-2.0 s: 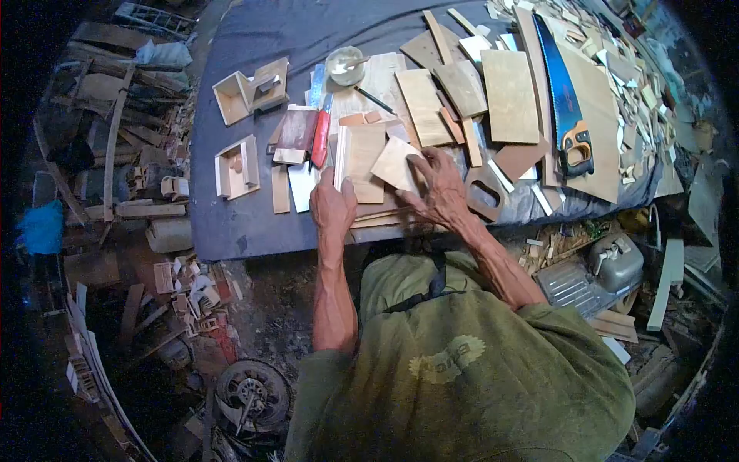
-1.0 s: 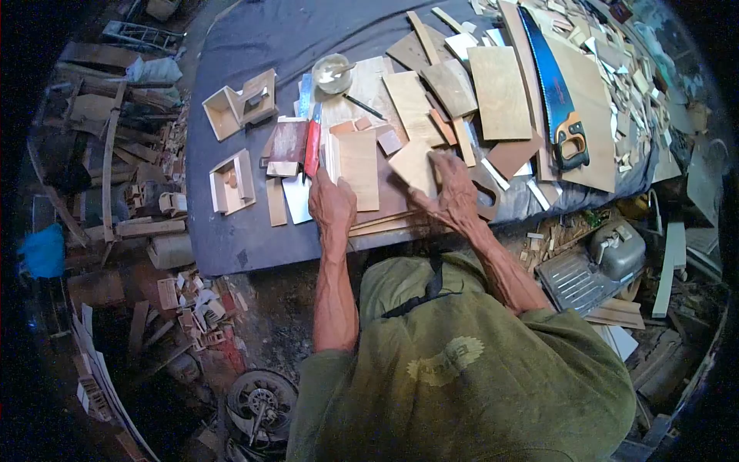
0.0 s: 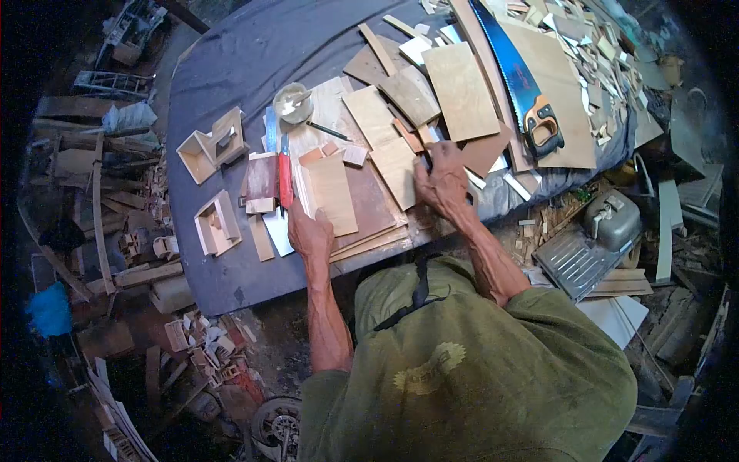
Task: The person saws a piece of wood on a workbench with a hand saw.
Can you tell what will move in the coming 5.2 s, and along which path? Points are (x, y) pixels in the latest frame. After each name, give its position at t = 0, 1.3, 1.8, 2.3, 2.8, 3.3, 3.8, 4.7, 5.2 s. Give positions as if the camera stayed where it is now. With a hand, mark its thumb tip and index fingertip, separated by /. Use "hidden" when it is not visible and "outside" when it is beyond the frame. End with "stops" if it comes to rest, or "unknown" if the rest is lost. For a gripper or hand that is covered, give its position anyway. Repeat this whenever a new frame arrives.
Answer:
dark brown rectangular board: (485, 151) (480, 148) (488, 133) (447, 138) (379, 184) (345, 213) (341, 216) (373, 183) (479, 141)
left hand: (319, 212)/(300, 199) (321, 211)/(302, 201) (319, 211)/(300, 198) (319, 210)/(299, 199) (314, 211)/(300, 198) (303, 216)/(309, 214) (302, 219)/(309, 211) (316, 222)/(305, 208) (320, 214)/(302, 201)
right hand: (418, 165)/(431, 147) (491, 125)/(493, 112) (506, 124)/(517, 120) (469, 147)/(476, 134) (405, 183)/(405, 169) (374, 210)/(368, 195) (371, 216)/(364, 202) (397, 193)/(399, 177) (491, 157)/(501, 150)

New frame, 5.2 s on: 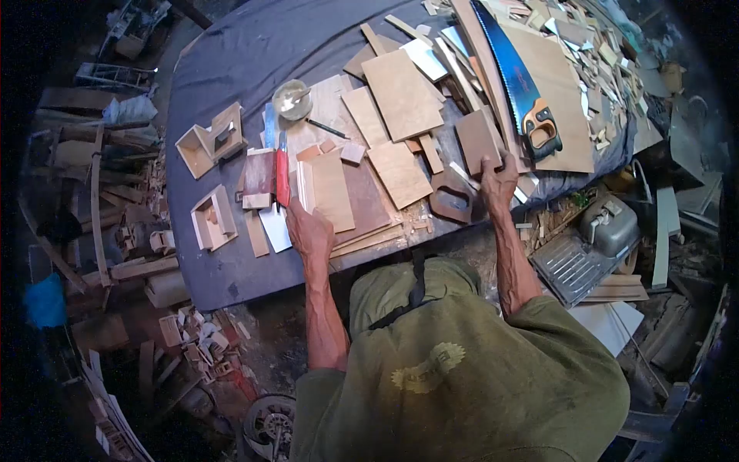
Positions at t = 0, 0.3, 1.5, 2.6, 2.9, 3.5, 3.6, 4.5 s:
blue hand saw with orange and black handle: (518, 85) (518, 85) (518, 85) (533, 86) (539, 86) (537, 84) (538, 82) (533, 89)
long wooden plank: (493, 83) (493, 83) (493, 83) (514, 81) (517, 82) (516, 80) (517, 80) (511, 83)
orange-red square board: hidden hidden hidden (496, 82) (496, 82) (494, 71) (497, 78) (435, 94)
left hand: (316, 210)/(298, 198) (318, 212)/(299, 198) (459, 150)/(456, 140) (540, 152)/(519, 140) (532, 131)/(523, 132) (508, 94)/(480, 81) (504, 91)/(494, 90) (450, 102)/(441, 106)
right hand: (488, 158)/(498, 151) (456, 156)/(462, 131) (550, 163)/(555, 173) (577, 153)/(567, 156) (583, 154)/(573, 154) (587, 153)/(578, 153) (588, 153)/(579, 152) (581, 156)/(570, 157)

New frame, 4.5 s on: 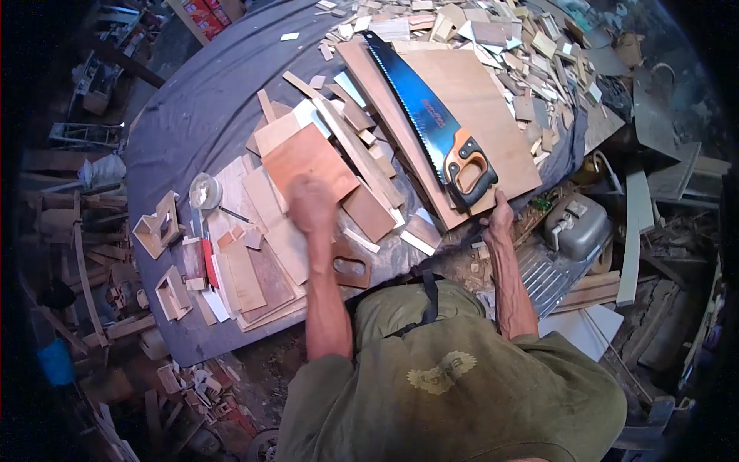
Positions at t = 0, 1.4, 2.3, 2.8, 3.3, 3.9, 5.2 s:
blue hand saw with orange and black handle: (434, 122) (454, 127) (488, 147) (482, 149) (486, 146) (420, 134) (408, 137)
long wooden plank: (397, 128) (402, 118) (427, 110) (409, 112) (391, 129) (384, 133) (379, 134)
large plywood sheet: (473, 119) (477, 121) (477, 121) (477, 121) (477, 121) (477, 121) (487, 127)
left hand: (316, 181)/(312, 185) (427, 188)/(412, 184) (458, 176)/(448, 171) (450, 182)/(439, 174) (397, 176)/(389, 182) (394, 168)/(405, 188) (405, 178)/(401, 173)
right hand: (499, 188)/(488, 189) (487, 181)/(491, 189) (511, 200)/(507, 196) (500, 205)/(498, 198) (507, 203)/(503, 199) (462, 177)/(461, 176) (548, 166)/(546, 160)

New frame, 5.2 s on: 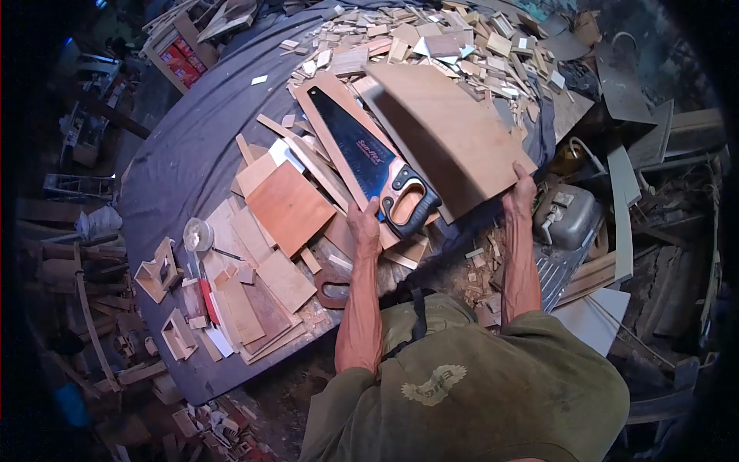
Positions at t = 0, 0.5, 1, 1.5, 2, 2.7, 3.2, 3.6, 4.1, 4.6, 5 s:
blue hand saw with orange and black handle: (369, 159) (360, 177) (318, 89) (364, 167) (378, 151) (416, 139) stops
long wooden plank: (345, 162) (339, 157) (312, 88) (336, 164) (353, 152) (398, 139) (397, 142) stops
large plywood sheet: (450, 136) (413, 148) (389, 155) (430, 131) (459, 134) (443, 129) stops
left hand: (375, 199)/(372, 195) (377, 201)/(371, 195) (373, 197)/(372, 190) (371, 206)/(366, 199) (384, 196)/(377, 188) (420, 180)/(414, 177) (425, 179)/(416, 185) (395, 181)/(384, 175) (294, 234)/(278, 228) (215, 301)/(209, 294) (217, 314)/(205, 308)
right hand: (514, 161)/(513, 156) (472, 179)/(480, 164) (446, 189)/(454, 173) (490, 168)/(491, 155) (500, 186)/(496, 175) (480, 202)/(461, 222) (470, 192)/(468, 197) (464, 198)/(468, 199) (456, 197)/(470, 179) (306, 259)/(316, 250) (276, 301)/(286, 279)

